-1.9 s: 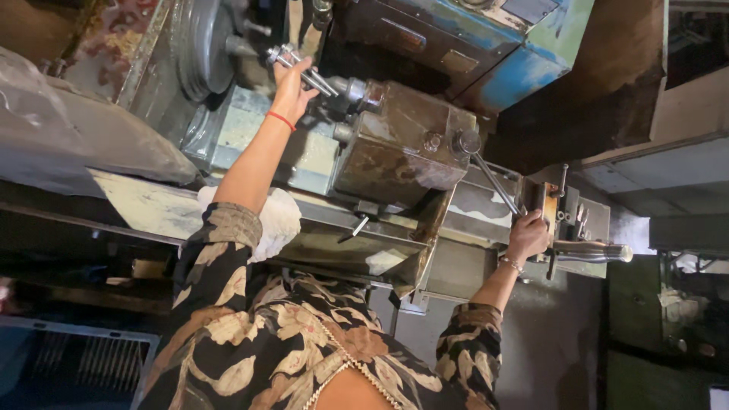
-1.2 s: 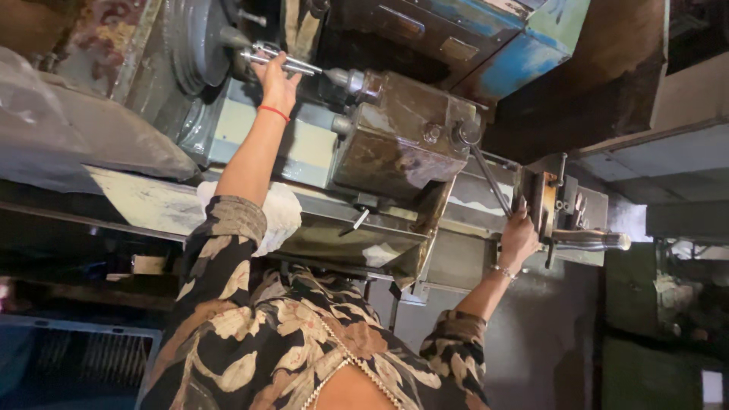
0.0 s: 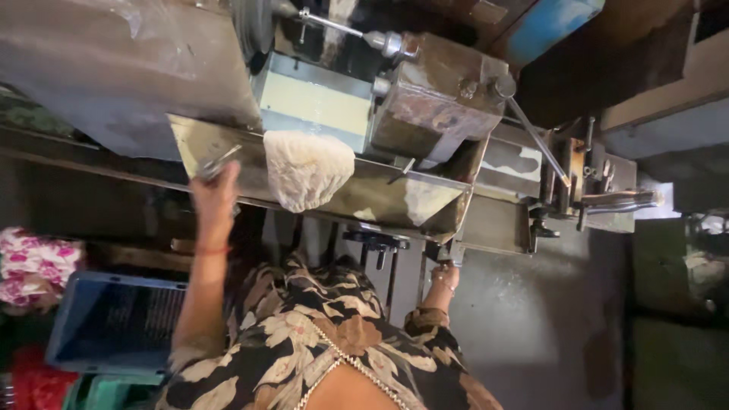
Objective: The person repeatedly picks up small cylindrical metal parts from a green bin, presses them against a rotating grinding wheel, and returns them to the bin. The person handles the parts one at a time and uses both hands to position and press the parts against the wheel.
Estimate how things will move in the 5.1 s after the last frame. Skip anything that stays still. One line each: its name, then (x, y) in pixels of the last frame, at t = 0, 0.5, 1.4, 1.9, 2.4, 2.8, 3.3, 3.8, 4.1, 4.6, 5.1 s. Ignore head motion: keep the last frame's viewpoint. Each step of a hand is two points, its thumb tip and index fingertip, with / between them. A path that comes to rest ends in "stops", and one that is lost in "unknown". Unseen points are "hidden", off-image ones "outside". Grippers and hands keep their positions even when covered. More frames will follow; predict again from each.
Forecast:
steel rod: (221, 184) (231, 209) (308, 285) (228, 309) (198, 330) stops
steel rod: hidden hidden hidden hidden hidden hidden hidden (131, 400) (207, 338) (253, 343) (269, 364)
ring-shaped metal clamp: (212, 170) (233, 196) (311, 284) (227, 313) (283, 308) (299, 315) (297, 335) (282, 325) (246, 331) (261, 330) (281, 349)
left hand: (234, 168)/(230, 177) (250, 194)/(244, 196) (331, 276)/(312, 289) (242, 303)/(241, 309) (204, 340)/(203, 335) (166, 365)/(168, 362) (162, 378)/(164, 372) (161, 398)/(160, 394) (206, 347)/(208, 344) (263, 344)/(249, 319) (283, 366)/(273, 351)
right hand: (452, 253)/(446, 256) (437, 235)/(432, 236) (349, 264)/(334, 265) (263, 297)/(253, 291) (305, 314)/(298, 308) (323, 325)/(319, 319) (315, 347)/(311, 338) (303, 336)/(301, 325) (272, 342)/(271, 331) (291, 341)/(288, 328) (305, 325)/(295, 343)

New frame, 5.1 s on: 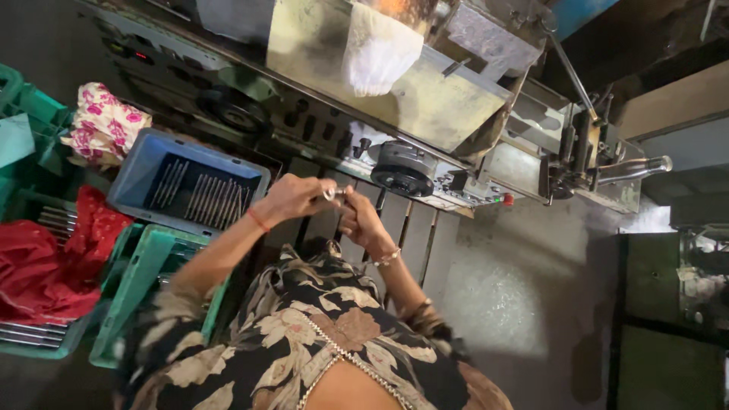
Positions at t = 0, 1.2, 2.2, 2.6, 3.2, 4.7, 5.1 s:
tailstock lever handle: (573, 77) (573, 77) (573, 77) (573, 77) (573, 77) (554, 81) (553, 82)
steel rod: (325, 195) (360, 177) (431, 165) (374, 183) (278, 157) outside outside
ring-shaped metal clamp: (331, 194) (362, 177) (435, 163) (391, 151) (273, 123) hidden hidden
left hand: (336, 201)/(332, 180) (383, 185)/(372, 181) (452, 172)/(441, 171) (396, 152)/(391, 156) (269, 110)/(263, 135) outside outside
right hand: (352, 186)/(340, 200) (388, 200)/(387, 187) (451, 196)/(453, 213) (411, 175)/(428, 192) (384, 161)/(396, 179) (592, 85)/(582, 103) (589, 91)/(580, 106)

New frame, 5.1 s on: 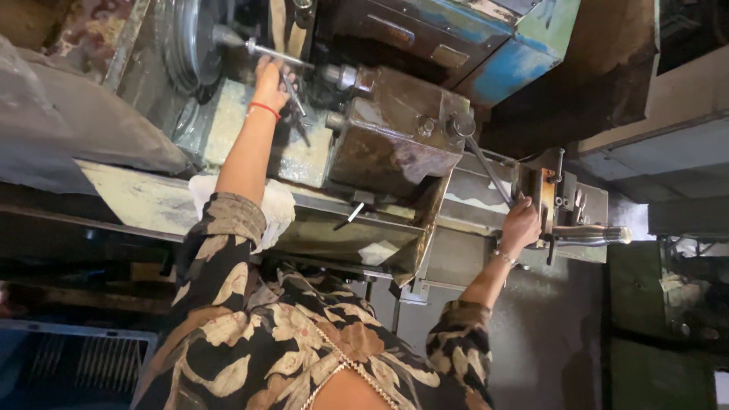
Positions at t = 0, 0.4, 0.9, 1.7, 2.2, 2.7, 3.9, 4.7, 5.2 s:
tailstock lever handle: (490, 172) (494, 166) (495, 166) (493, 169) (491, 168) (493, 169) (501, 185) stops
steel rod: (280, 56) (284, 67) (298, 62) (274, 66) (269, 67) (268, 67) (210, 193) (148, 313) (112, 344)
steel rod: (293, 95) (297, 94) (306, 61) (283, 62) stops
ring-shaped metal clamp: hidden (279, 59) (277, 36) (253, 47) (251, 43) (251, 47) (229, 65) hidden hidden
ring-shaped metal clamp: (251, 46) (261, 43) (265, 36) (240, 52) (235, 53) (235, 57) (197, 162) (118, 306) (73, 342)
flat metal gauge: hidden hidden hidden hidden hidden hidden hidden (302, 244) (411, 311)
left hand: (285, 46)/(282, 42) (293, 41)/(283, 37) (302, 37)/(284, 23) (277, 40)/(254, 31) (272, 39)/(250, 31) (271, 36)/(248, 31) (219, 166)/(218, 186) (101, 301)/(113, 291) (56, 330)/(63, 333)
right hand: (528, 193)/(522, 205) (537, 182)/(530, 197) (540, 184)/(534, 196) (532, 189)/(527, 202) (532, 189)/(526, 203) (535, 186)/(531, 203) (439, 295)/(428, 299) (311, 237)/(309, 239) (430, 307)/(416, 301)

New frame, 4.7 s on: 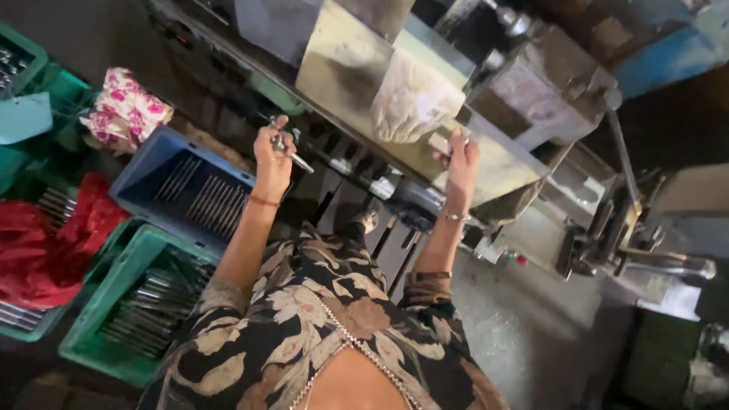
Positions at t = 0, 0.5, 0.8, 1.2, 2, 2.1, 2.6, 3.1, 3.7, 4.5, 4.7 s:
steel rod: (295, 157) (250, 175) (309, 150) (379, 161) (322, 185) (320, 191) (329, 195) (301, 151) (334, 165) (257, 201) (222, 196)
ring-shaped metal clamp: (278, 141) (228, 161) (299, 134) (365, 145) (292, 179) (290, 184) (313, 201) (264, 151) (340, 168) (251, 206) (208, 204)
flat metal gauge: (445, 141) (487, 256) (486, 262) (427, 200) (352, 196) (349, 197) (350, 198) (447, 191) (487, 147) hidden hidden
left hand: (271, 130)/(280, 126) (225, 142)/(226, 148) (299, 116)/(296, 119) (368, 122)/(368, 121) (289, 155)/(284, 168) (291, 165)/(285, 174) (323, 172)/(314, 175) (269, 133)/(274, 146) (355, 175)/(344, 165) (267, 187)/(257, 210) (224, 176)/(224, 203)
right hand: (460, 136)/(451, 141) (506, 258)/(495, 248) (500, 262)/(495, 255) (440, 196)/(429, 200) (349, 199)/(355, 205) (344, 197)/(352, 203) (345, 202)/(352, 202) (457, 190)/(446, 195) (477, 142)/(476, 145) (293, 184)/(280, 188) (245, 195)/(241, 190)

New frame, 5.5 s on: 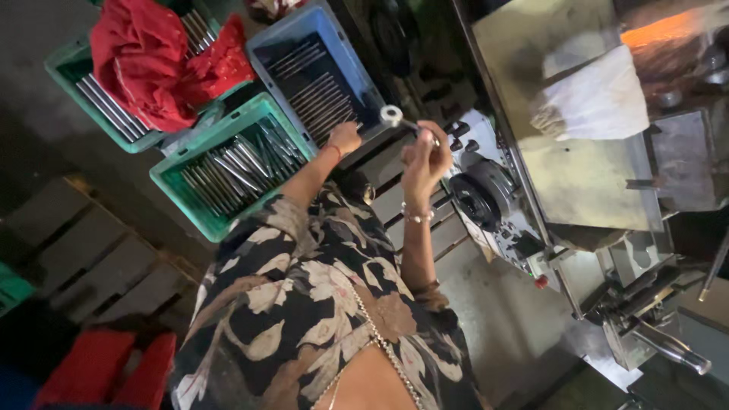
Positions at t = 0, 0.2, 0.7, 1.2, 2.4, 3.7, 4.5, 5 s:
steel rod: (345, 129) (339, 129) (325, 120) stops
steel rod: hidden hidden hidden hidden (456, 179) (555, 209) (600, 152) (631, 151)
ring-shaped metal clamp: (393, 116) (401, 139) (396, 179) (380, 182) (481, 188) (564, 215) (606, 154) (645, 154)
left hand: (365, 128)/(365, 122) (353, 127)/(357, 122) (293, 157)/(287, 151) (282, 157)/(284, 152) (463, 189)/(469, 181) (569, 228)/(561, 223) (614, 177)/(608, 169) (649, 175)/(640, 167)
right hand: (426, 132)/(421, 124) (435, 158)/(429, 150) (422, 196)/(418, 190) (399, 203)/(399, 197) (501, 223)/(499, 214) (555, 237)/(565, 244) (587, 186)/(592, 188) (625, 196)/(614, 199)

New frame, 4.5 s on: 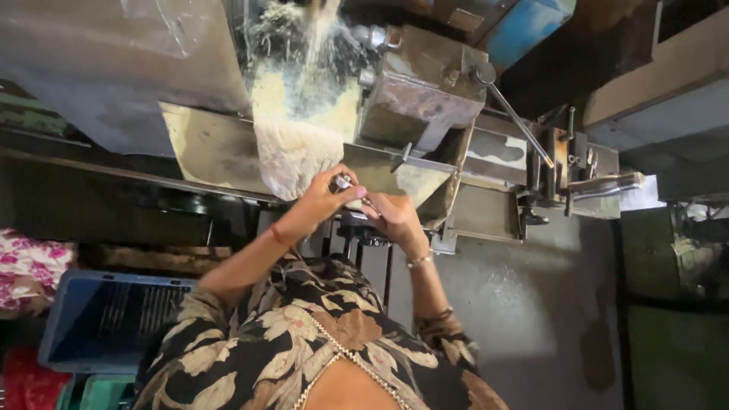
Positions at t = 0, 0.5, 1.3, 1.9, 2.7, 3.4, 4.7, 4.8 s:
steel rod: hidden hidden (320, 17) (324, 37) (311, 23) (316, 10) (302, 230) (314, 239)
steel rod: (339, 183) (362, 157) (328, 58) (331, 52) (321, 19) (338, 7) hidden hidden
ring-shaped metal clamp: hidden hidden (292, 1) (303, 9) (282, 14) outside (304, 229) (316, 239)
ring-shaped metal clamp: (343, 182) (365, 155) (312, 27) (318, 16) (296, 7) hidden hidden hidden
left hand: (362, 193)/(356, 190) (385, 164)/(378, 162) (327, 10)/(312, 0) (333, 3)/(319, 2) outside outside (320, 224)/(313, 236) (334, 231)/(323, 246)
right hand: (360, 212)/(367, 206) (385, 197)/(385, 202) (543, 127)/(546, 141) (554, 123)/(551, 137) (550, 131)/(548, 144) (452, 232)/(451, 229) (341, 230)/(331, 241) (352, 234)/(343, 245)

